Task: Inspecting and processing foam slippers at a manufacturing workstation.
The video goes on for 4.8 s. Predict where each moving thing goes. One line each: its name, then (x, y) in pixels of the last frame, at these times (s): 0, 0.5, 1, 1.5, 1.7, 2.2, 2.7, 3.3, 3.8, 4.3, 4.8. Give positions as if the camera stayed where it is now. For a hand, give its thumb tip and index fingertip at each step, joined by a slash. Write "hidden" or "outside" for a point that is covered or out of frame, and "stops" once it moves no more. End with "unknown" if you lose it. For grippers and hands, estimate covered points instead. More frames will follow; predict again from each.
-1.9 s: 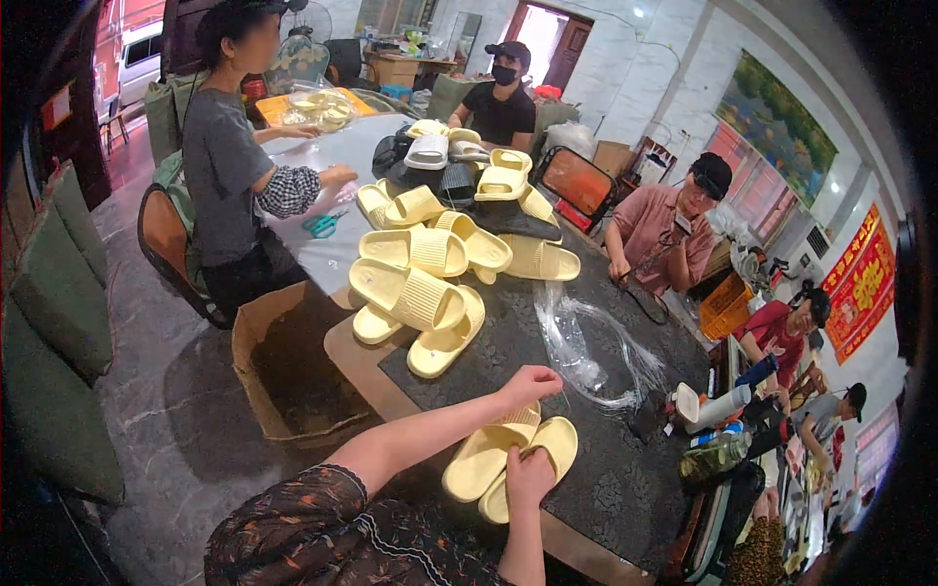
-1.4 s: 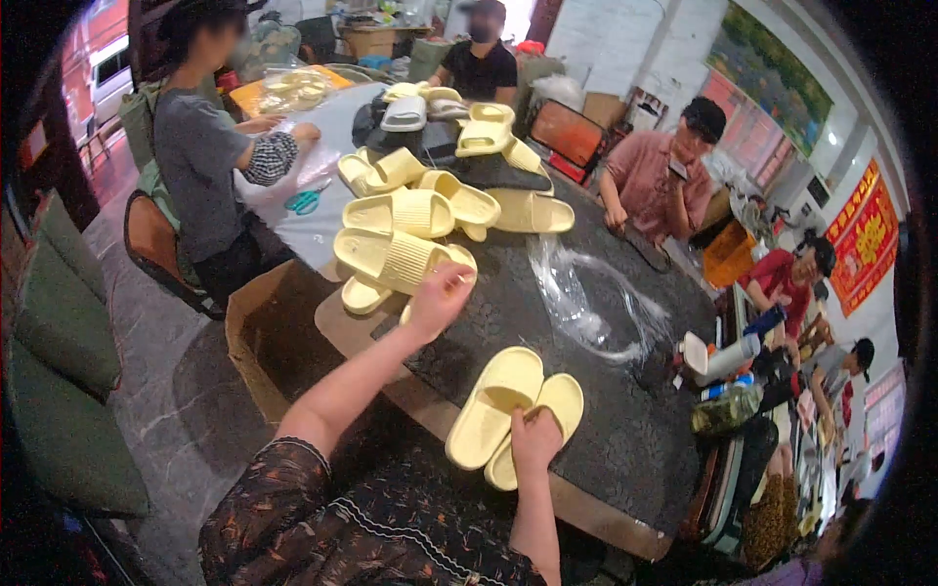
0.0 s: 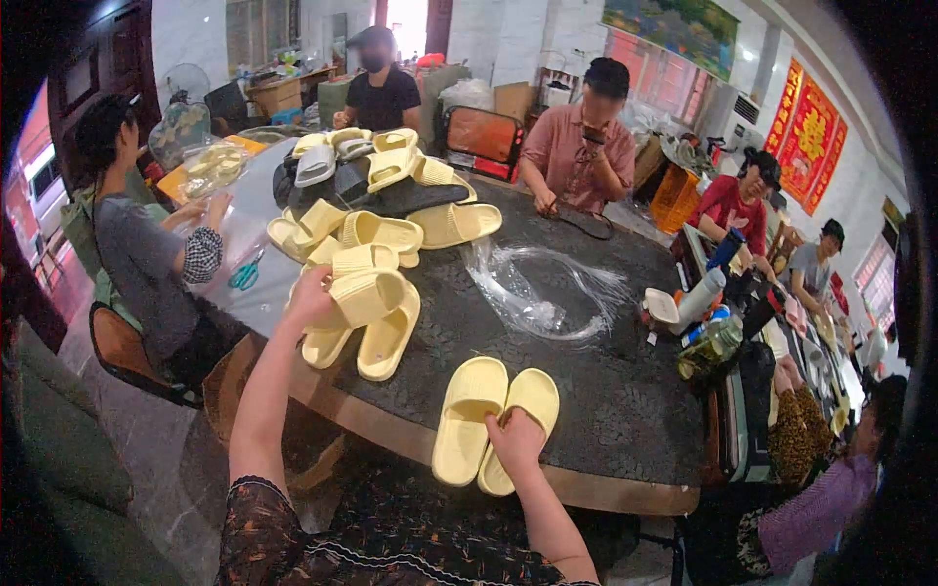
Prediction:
pair of yellow foam slippers: (495, 425) (493, 423) (590, 433) (636, 419) (637, 422) (641, 432) stops
pair of yellow foam slippers: (352, 287) (390, 321) (484, 407) (503, 413) (498, 419) (494, 424) (490, 425) stops
left hand: (340, 289)/(337, 271) (391, 324)/(378, 299) (492, 411)/(477, 384) (521, 425)/(506, 391) (506, 409)/(496, 397) (481, 411)/(468, 377) (512, 379)/(503, 376) (503, 354)/(502, 348) (509, 367)/(508, 364) stops
right hand: (488, 416)/(506, 423) (491, 416)/(508, 421) (597, 429)/(605, 437) (640, 419)/(657, 419) (613, 419)/(637, 408) (522, 419)/(520, 390) (511, 413)/(521, 384) (519, 371)/(522, 372) (534, 369)/(532, 371) stops

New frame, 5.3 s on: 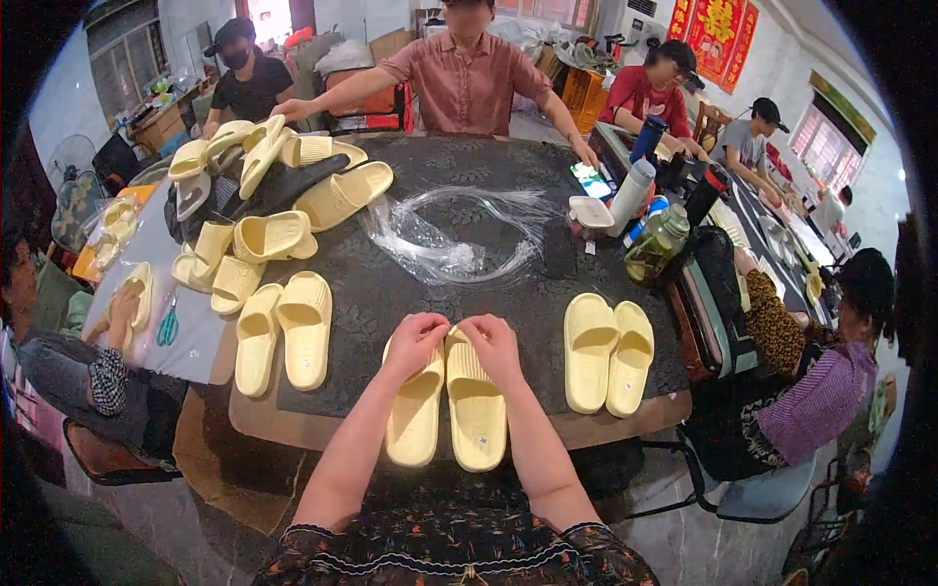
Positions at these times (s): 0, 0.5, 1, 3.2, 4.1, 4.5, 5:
pair of yellow foam slippers: (446, 400) (456, 395) (456, 396) (425, 402) (434, 396) (457, 399) (460, 396)

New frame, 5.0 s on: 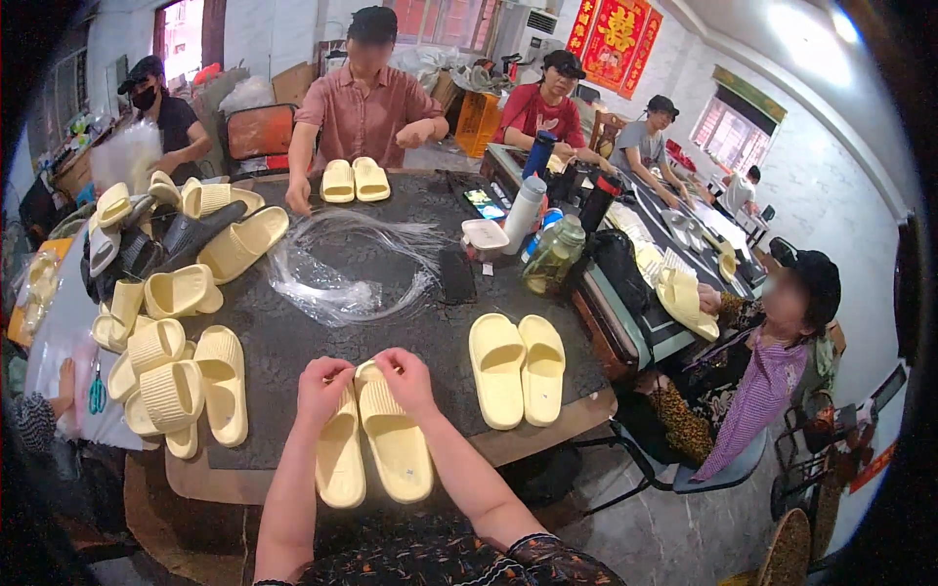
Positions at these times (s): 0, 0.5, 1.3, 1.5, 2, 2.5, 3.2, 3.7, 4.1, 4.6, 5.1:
pair of yellow foam slippers: (371, 435) (366, 435) (261, 390) (320, 408) (358, 441) (365, 433) (365, 430) (371, 431) (489, 383) (510, 370) (510, 370)
pair of yellow foam slippers: (158, 377) (158, 377) (158, 377) (158, 377) (158, 377) (158, 377) (166, 374) (263, 421) (339, 426) (355, 426) (352, 425)
left hand: (349, 373)/(347, 369) (350, 374)/(348, 370) (446, 514)/(435, 541) (388, 483)/(392, 489) (345, 410)/(358, 376) (220, 399)/(220, 377) (157, 386)/(149, 379) (241, 430)/(226, 428) (331, 427)/(309, 430) (363, 439)/(337, 413) (332, 428)/(341, 413)
right hand: (374, 364)/(376, 362) (368, 366)/(372, 363) (383, 356)/(383, 359) (388, 355)/(388, 356) (387, 352)/(387, 356) (406, 341)/(413, 324) (368, 446)/(393, 431) (361, 438)/(380, 428) (492, 381)/(506, 379) (479, 354)/(506, 326) (362, 360)/(363, 352)

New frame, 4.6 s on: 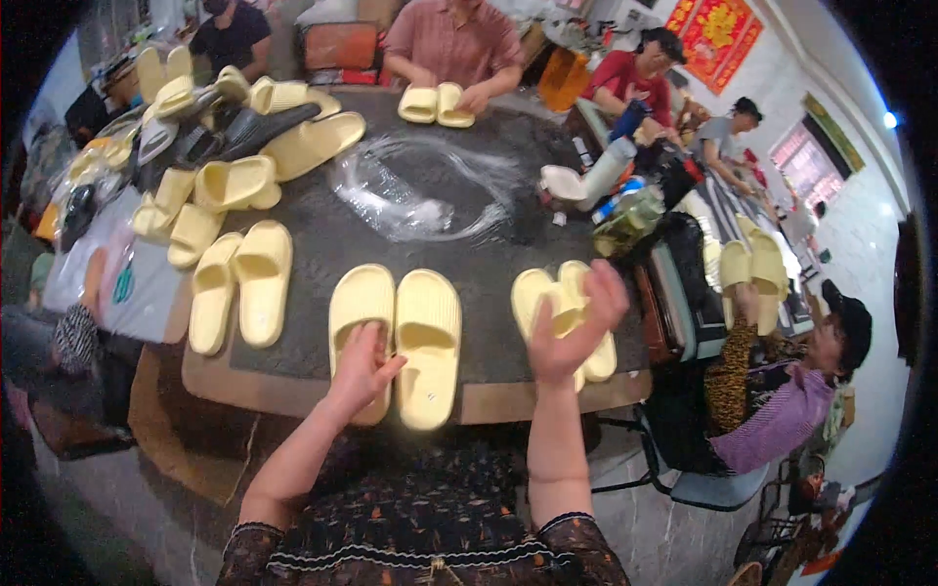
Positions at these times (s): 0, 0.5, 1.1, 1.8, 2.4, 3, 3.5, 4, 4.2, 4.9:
left hand: (400, 360)/(379, 327) (372, 341)/(386, 328) (371, 349)/(379, 339) (385, 280)/(384, 278) (390, 303)/(389, 296) (381, 295)/(383, 290) (388, 298)/(389, 296) (379, 293)/(380, 294) (387, 299)/(388, 300) (371, 292)/(372, 291)
right hand: (551, 295)/(588, 273) (421, 277)/(424, 269) (402, 289)/(406, 283) (413, 303)/(419, 281) (408, 305)/(411, 303) stops

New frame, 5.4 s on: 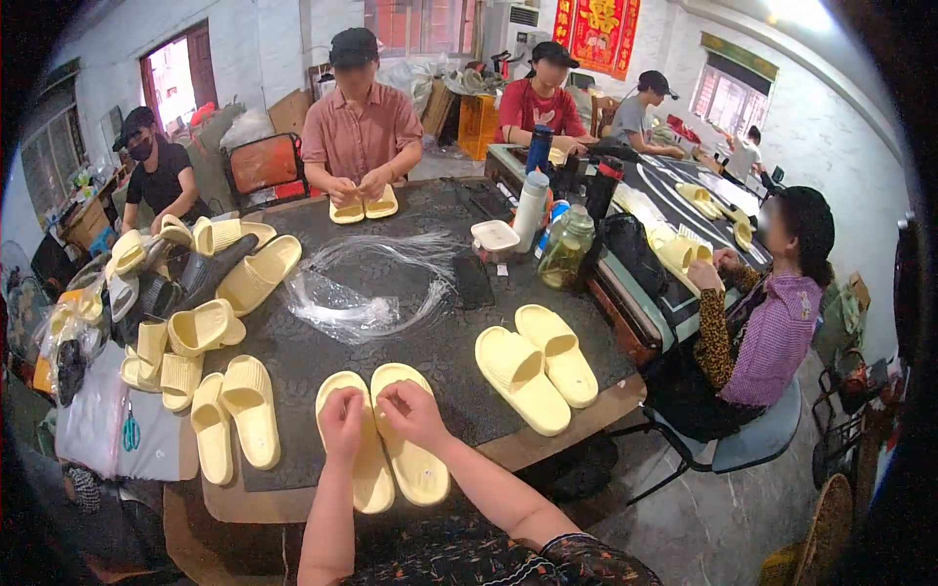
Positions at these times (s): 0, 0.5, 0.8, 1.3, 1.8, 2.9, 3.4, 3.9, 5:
pair of yellow foam slippers: (381, 437) (381, 435) (382, 435) (383, 439) (387, 434) (402, 438) (393, 439) (477, 399) (499, 379)
pair of yellow foam slippers: (234, 418) (234, 418) (234, 418) (234, 418) (234, 418) (234, 418) (232, 420) (304, 440) (370, 447)
left hand: (359, 398)/(359, 396) (356, 394)/(358, 392) (363, 398)/(364, 395) (354, 396)/(352, 394) (373, 394)/(373, 388) (356, 401)/(363, 396) (236, 419)/(205, 394) (319, 457)/(285, 425) (359, 450)/(364, 434)
right hand: (382, 401)/(384, 397) (380, 402)/(383, 397) (382, 401)/(385, 396) (384, 400)/(388, 398) (392, 396)/(394, 393) (387, 437)/(406, 416) (387, 443)/(399, 423) (482, 398)/(492, 382) (396, 444)/(388, 431)

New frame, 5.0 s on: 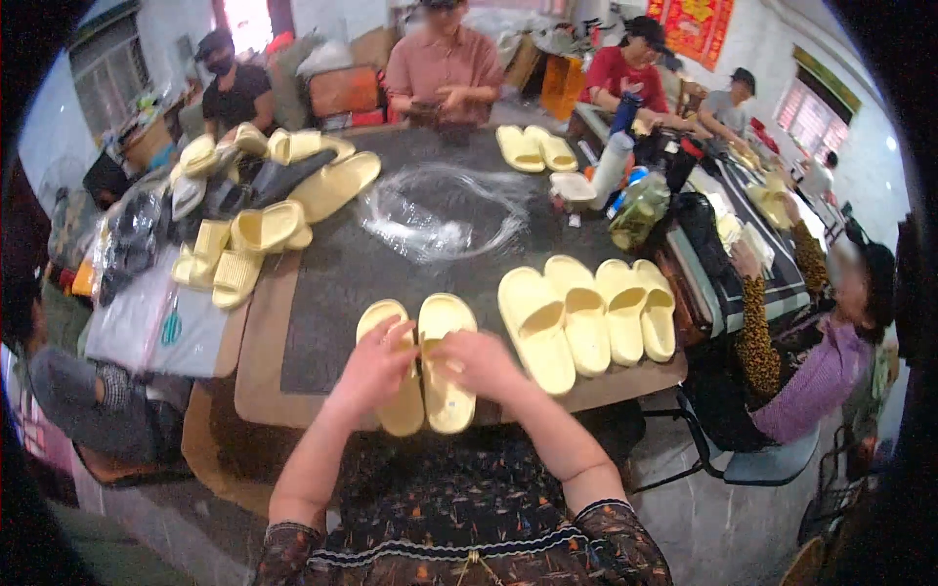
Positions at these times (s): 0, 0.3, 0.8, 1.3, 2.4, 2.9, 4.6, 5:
left hand: (405, 364)/(414, 349) (406, 377)/(409, 373) (418, 301)/(416, 296) (412, 310)/(413, 309) (411, 309)/(411, 309) (403, 310)/(403, 310) (418, 307)/(418, 306) (418, 306)/(419, 306)
right hand: (443, 365)/(438, 350) (432, 386)/(435, 379) (438, 293)/(440, 293) (433, 305)/(435, 305) (493, 273)/(479, 252) (761, 346)/(596, 93) (582, 475)/(439, 454) (632, 443)/(490, 417)

